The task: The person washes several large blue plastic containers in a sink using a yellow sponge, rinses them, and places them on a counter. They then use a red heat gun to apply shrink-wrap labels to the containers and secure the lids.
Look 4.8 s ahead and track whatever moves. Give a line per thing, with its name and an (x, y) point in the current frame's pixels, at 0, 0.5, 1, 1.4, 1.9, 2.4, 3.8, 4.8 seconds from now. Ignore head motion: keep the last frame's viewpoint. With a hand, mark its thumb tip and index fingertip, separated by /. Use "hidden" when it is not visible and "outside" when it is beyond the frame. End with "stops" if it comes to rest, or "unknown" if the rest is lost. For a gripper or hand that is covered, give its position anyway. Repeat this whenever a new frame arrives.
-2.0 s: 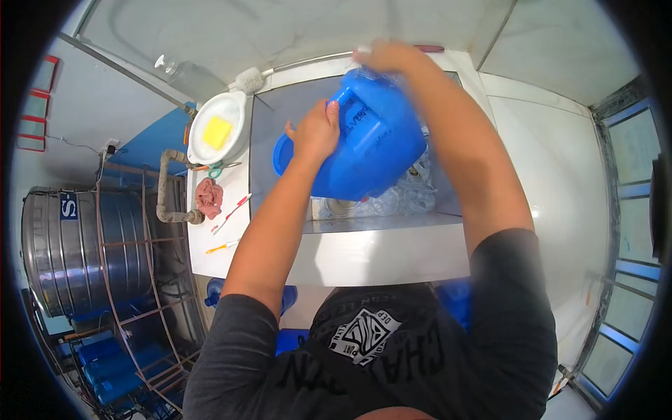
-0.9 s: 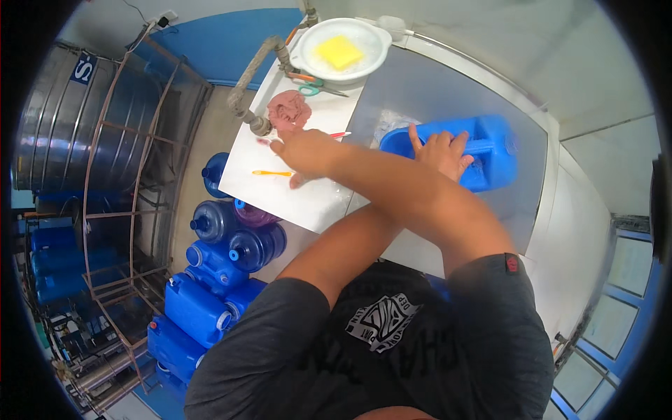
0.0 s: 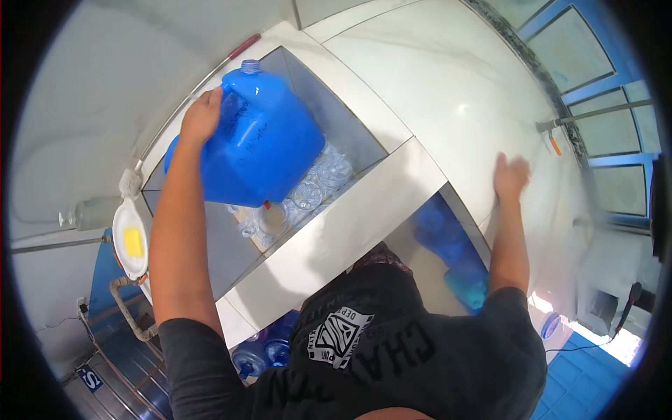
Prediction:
large blue plastic jerrycan: (254, 142) (258, 132) (241, 165) (239, 178) (139, 188) (157, 197) (186, 165) (486, 151)
small purple screw cap: hidden (281, 74) (231, 211) (237, 220) (58, 144) (78, 136) hidden hidden
left hand: (218, 87)/(214, 92) (246, 88)/(238, 103) (216, 157)/(207, 152) (190, 198)/(197, 190) (144, 272)/(168, 249) (144, 275)/(163, 256) (157, 306)/(93, 244) (368, 115)/(397, 67)
right hand: (501, 155)/(521, 159) (343, 47)/(349, 30) (178, 108)/(173, 103) (236, 165)/(216, 166) (67, 110)/(66, 88) (91, 100)/(99, 89) (411, 61)/(373, 46) (556, 165)/(536, 134)

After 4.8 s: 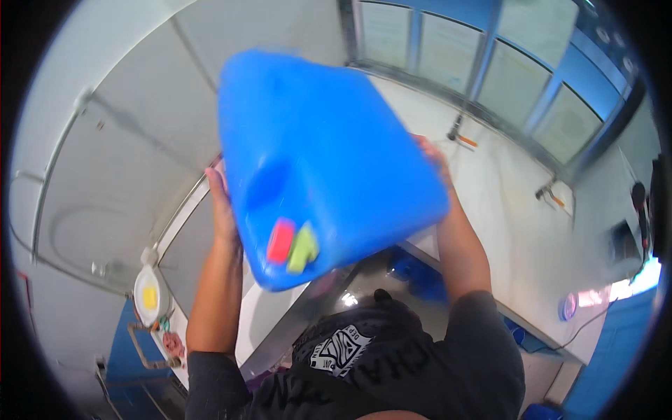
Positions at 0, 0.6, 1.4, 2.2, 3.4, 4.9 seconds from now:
large blue plastic jerrycan: (326, 168) (464, 120) (456, 117) hidden hidden (447, 116)
large blue plastic jerrycan: hidden hidden hidden outside outside (165, 298)
round blue lid with white rim: hidden hidden hidden outside outside (121, 358)
left hand: (216, 168)/(249, 148) (450, 195)/(414, 137) (322, 313)/(294, 286) outside (524, 395)/(526, 393) outside/(111, 404)
right hand: (431, 149)/(405, 138) (471, 118)/(456, 113) (456, 188)/(461, 196) (301, 361)/(299, 354) outside (143, 389)/(131, 375)

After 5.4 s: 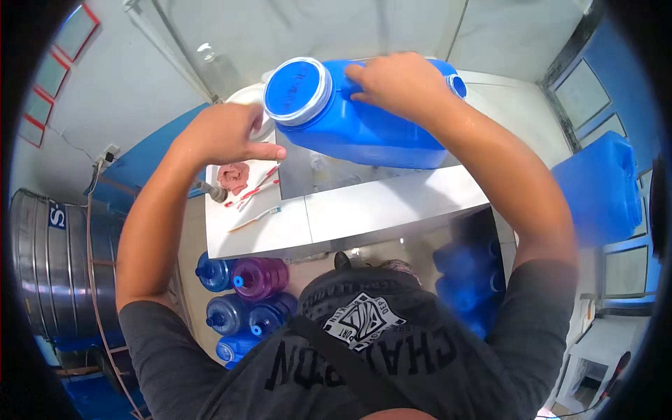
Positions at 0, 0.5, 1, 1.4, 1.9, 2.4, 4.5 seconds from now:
large blue plastic jerrycan: (368, 118) (365, 154) (346, 171) (341, 172) (344, 163) (353, 141) (344, 150)
round blue lid with white rim: (296, 90) (318, 211) (312, 196) stops
yellow sponge: (243, 115) (243, 115) (243, 115) (239, 115) (261, 85) (362, 83) (377, 79)
left hand: (274, 167)/(258, 113) (335, 227)/(315, 176) (366, 129)/(356, 123) (366, 130)/(359, 118) (379, 128)/(374, 114) (375, 109)/(338, 105) (340, 82)/(333, 82)
right hand: (360, 98)/(365, 82) (374, 127)/(376, 115) (372, 54)/(370, 56) (248, 118)/(246, 105) (263, 94)/(265, 73) (362, 90)/(363, 76) (384, 97)/(383, 76)

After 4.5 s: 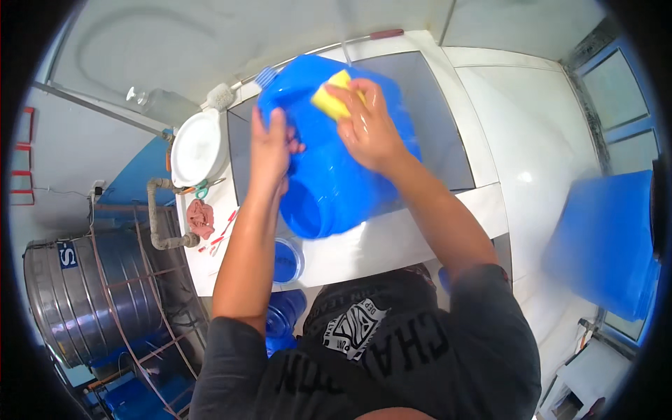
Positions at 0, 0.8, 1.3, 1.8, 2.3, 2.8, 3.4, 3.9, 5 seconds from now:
large blue plastic jerrycan: (331, 147) (297, 173) (293, 170) (347, 142) (366, 118) (313, 191) (346, 141) (344, 144) (347, 134)
yellow sponge: (336, 96) (300, 126) (407, 120) (366, 70) (316, 21) (207, 128) (197, 149) stops
left hand: (285, 107)/(282, 102) (197, 178)/(213, 189) (186, 200)/(208, 202) (322, 105)/(295, 84) (369, 71)/(352, 63) (313, 137)/(303, 121) (337, 88)/(329, 78) (327, 98)/(318, 89) (335, 89)/(323, 75)
right hand: (352, 116)/(347, 85) (319, 143)/(302, 118) (399, 132)/(395, 113) (336, 45)/(332, 48) (320, 14)/(321, 15) (202, 128)/(208, 114) (320, 47)/(327, 46) (334, 67)/(347, 64) (332, 52)/(330, 50)

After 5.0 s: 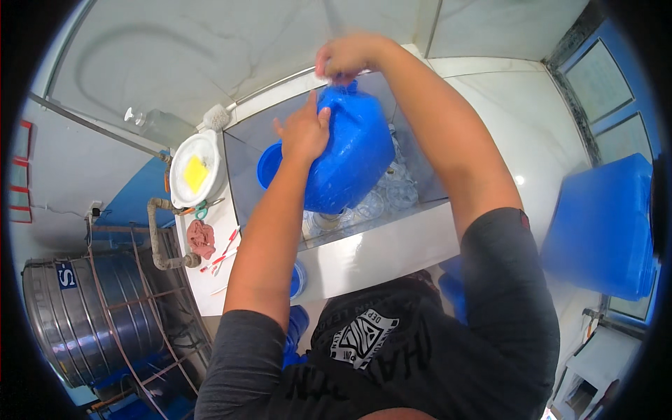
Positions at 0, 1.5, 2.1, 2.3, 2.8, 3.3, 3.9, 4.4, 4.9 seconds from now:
large blue plastic jerrycan: (338, 152) (330, 157) (369, 148) (369, 149) (368, 150) (387, 141) (437, 137) (409, 150) (389, 141)
left hand: (324, 110)/(312, 96) (317, 117)/(307, 103) (362, 85)/(353, 75) (354, 95)/(343, 96) (346, 82)/(348, 90) (372, 91)/(358, 65) (355, 57)/(353, 71) (366, 74)/(350, 59) (335, 167)/(325, 174)
right hand: (319, 74)/(317, 72) (322, 89)/(338, 78) (367, 113)/(368, 91) (368, 124)/(377, 113) (363, 125)/(374, 118) (396, 116)/(408, 110) (536, 157)/(523, 154) (502, 158)/(484, 155) (464, 126)/(451, 130)

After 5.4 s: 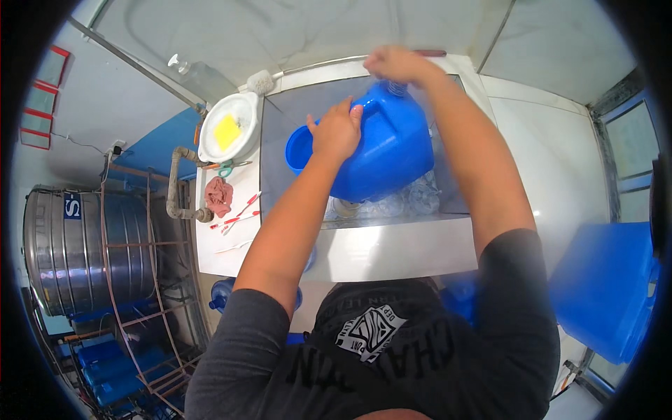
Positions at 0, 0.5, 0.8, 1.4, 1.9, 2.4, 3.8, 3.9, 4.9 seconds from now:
large blue plastic jerrycan: (373, 145) (373, 144) (371, 148) (397, 137) (400, 131) (379, 138) (374, 128) (352, 87) (308, 70)
left hand: (362, 107)/(349, 96) (353, 90)/(342, 86) (366, 91)/(359, 82) (410, 71)/(390, 82) (408, 73)/(386, 80) (366, 81)/(352, 92) (303, 119)/(309, 122) (270, 130)/(286, 134) (215, 133)/(197, 81)
right hand: (374, 57)/(373, 59) (377, 68)/(380, 70) (372, 95)/(372, 92) (514, 223)/(537, 218) (537, 141)/(554, 144) (404, 68)/(402, 65) (389, 82)/(389, 63) (370, 20)/(379, 1) (393, 146)/(386, 135)

